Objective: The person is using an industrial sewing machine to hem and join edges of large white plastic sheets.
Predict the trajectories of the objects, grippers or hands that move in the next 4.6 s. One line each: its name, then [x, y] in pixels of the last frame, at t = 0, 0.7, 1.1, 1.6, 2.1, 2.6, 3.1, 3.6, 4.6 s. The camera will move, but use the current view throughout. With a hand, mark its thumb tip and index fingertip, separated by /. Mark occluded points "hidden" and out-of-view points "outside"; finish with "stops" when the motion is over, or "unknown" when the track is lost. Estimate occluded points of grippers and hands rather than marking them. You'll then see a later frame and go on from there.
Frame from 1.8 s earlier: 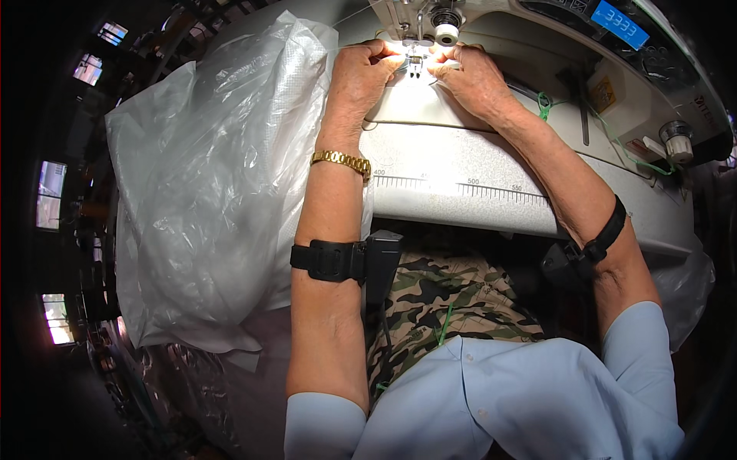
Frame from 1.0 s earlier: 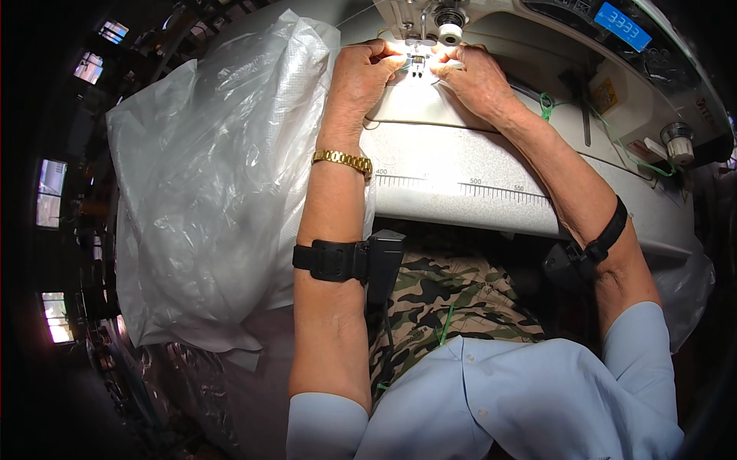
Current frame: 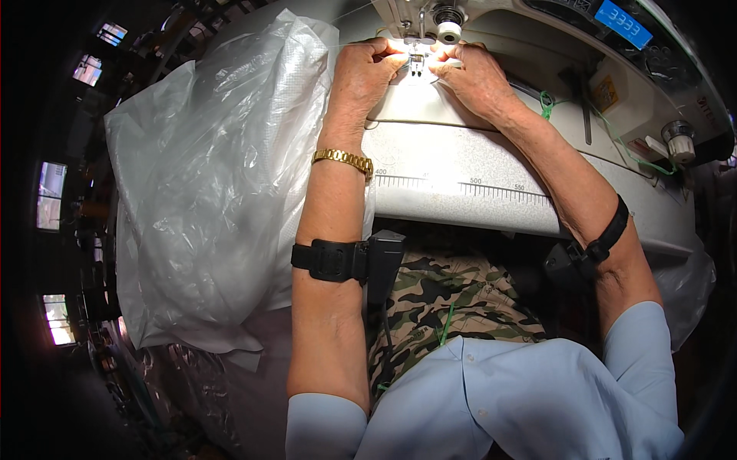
left hand: [406, 59]/[404, 58] [403, 60]/[402, 65] [392, 63]/[393, 63] [379, 64]/[377, 63] [380, 62]/[376, 60] [378, 63]/[375, 59] [379, 61]/[376, 58] [381, 63]/[377, 59] [391, 68]/[391, 67]
right hand: [432, 68]/[439, 61] [424, 70]/[437, 62] [432, 69]/[430, 69] [423, 71]/[427, 69] [423, 71]/[427, 70] [423, 73]/[425, 69] [422, 71]/[427, 68] [430, 78]/[424, 71] [404, 75]/[411, 68]

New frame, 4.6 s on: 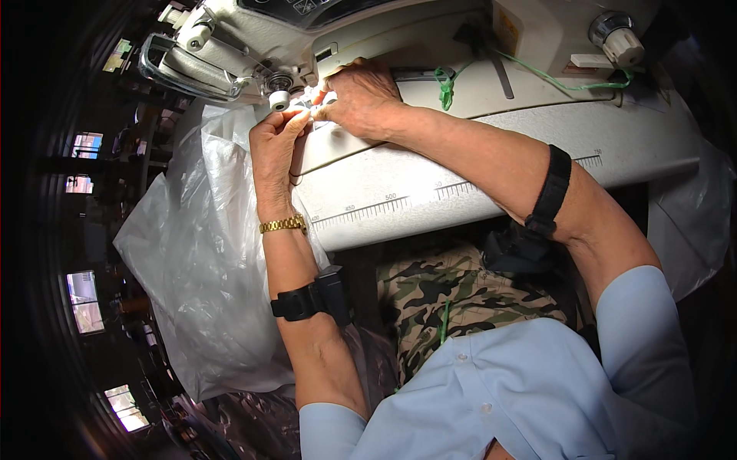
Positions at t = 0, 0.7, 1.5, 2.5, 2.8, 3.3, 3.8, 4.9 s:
black thread snips with green cord: [412, 75] [412, 75] [365, 86] [348, 109] [352, 110] [356, 108] [364, 83] [391, 72]
left hand: [306, 114]/[307, 112] [308, 112]/[310, 112] [321, 104]/[322, 104] [324, 104]/[323, 101] [327, 103]/[325, 101] [325, 105]/[324, 104] [318, 106]/[318, 104] [299, 112]/[300, 113]
right hand: [318, 116]/[324, 104] [328, 102]/[339, 94] [359, 79]/[375, 92] [339, 99]/[341, 117] [341, 99]/[343, 116] [340, 105]/[342, 116] [356, 92]/[366, 102] [342, 116]/[357, 107]

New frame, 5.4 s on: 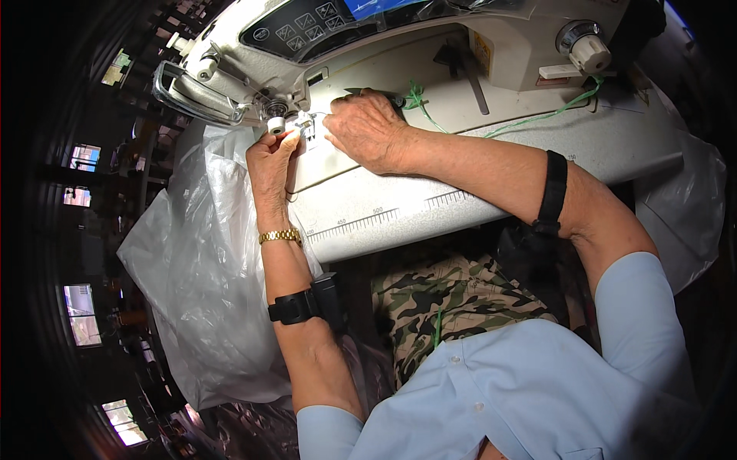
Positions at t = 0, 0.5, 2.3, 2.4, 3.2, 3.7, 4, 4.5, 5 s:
right hand: [334, 138]/[350, 129] [334, 137]/[350, 128] [339, 131]/[351, 129] [339, 131]/[351, 129] [334, 137]/[350, 128] [335, 136]/[351, 128] [334, 135]/[349, 128] [333, 133]/[350, 126] [327, 125]/[340, 120]

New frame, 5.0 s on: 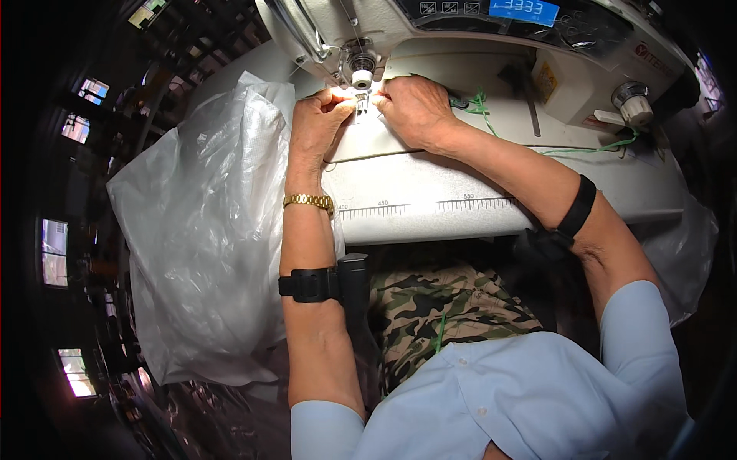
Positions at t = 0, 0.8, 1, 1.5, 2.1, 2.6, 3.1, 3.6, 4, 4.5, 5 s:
left hand: [354, 105]/[352, 105] [350, 99]/[352, 99] [350, 100]/[353, 100] [352, 100]/[355, 100] [349, 102]/[351, 99] [355, 100]/[356, 99] [359, 101]/[358, 101] [361, 100]/[361, 98] [357, 99]/[356, 102] [338, 101]/[349, 94] [330, 97]/[339, 91]
right hand: [378, 104]/[390, 105] [376, 101]/[393, 106] [376, 101]/[392, 104] [380, 102]/[389, 104] [379, 102]/[387, 104] [380, 103]/[387, 103] [376, 97]/[381, 93] [365, 100]/[387, 97] [370, 104]/[390, 99] [386, 121]/[391, 113] [380, 148]/[388, 142]

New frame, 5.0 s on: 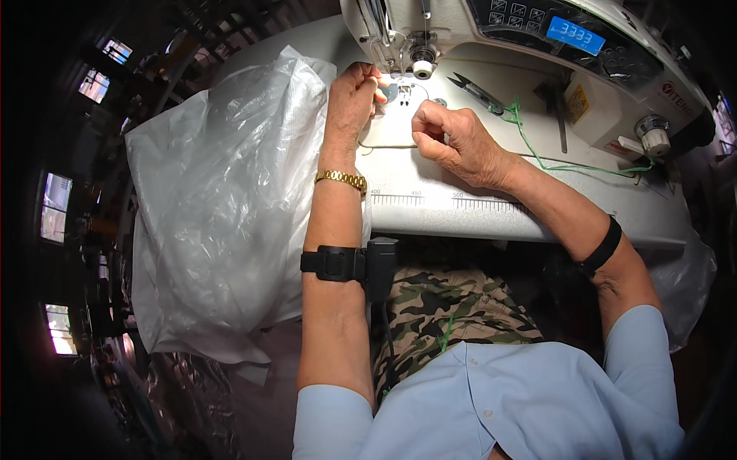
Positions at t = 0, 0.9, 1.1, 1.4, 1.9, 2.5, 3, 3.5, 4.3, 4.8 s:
small black-handled pick tool: hidden [555, 98] [555, 98] [555, 98] [556, 96] [542, 91] [474, 92] [442, 94] [450, 92] [449, 86]
left hand: [370, 85]/[380, 81] [399, 104]/[378, 98] [391, 105]/[371, 98] [397, 108]/[372, 99] [403, 107]/[376, 97] stops
right hand: [420, 141]/[427, 136] [398, 201]/[404, 189] [399, 199]/[408, 190] [470, 144]/[483, 137] [549, 118]/[552, 113] [544, 107]/[541, 96] [466, 94]/[465, 85] [437, 98]/[435, 94] [444, 97]/[441, 93] [452, 93]/[449, 88]

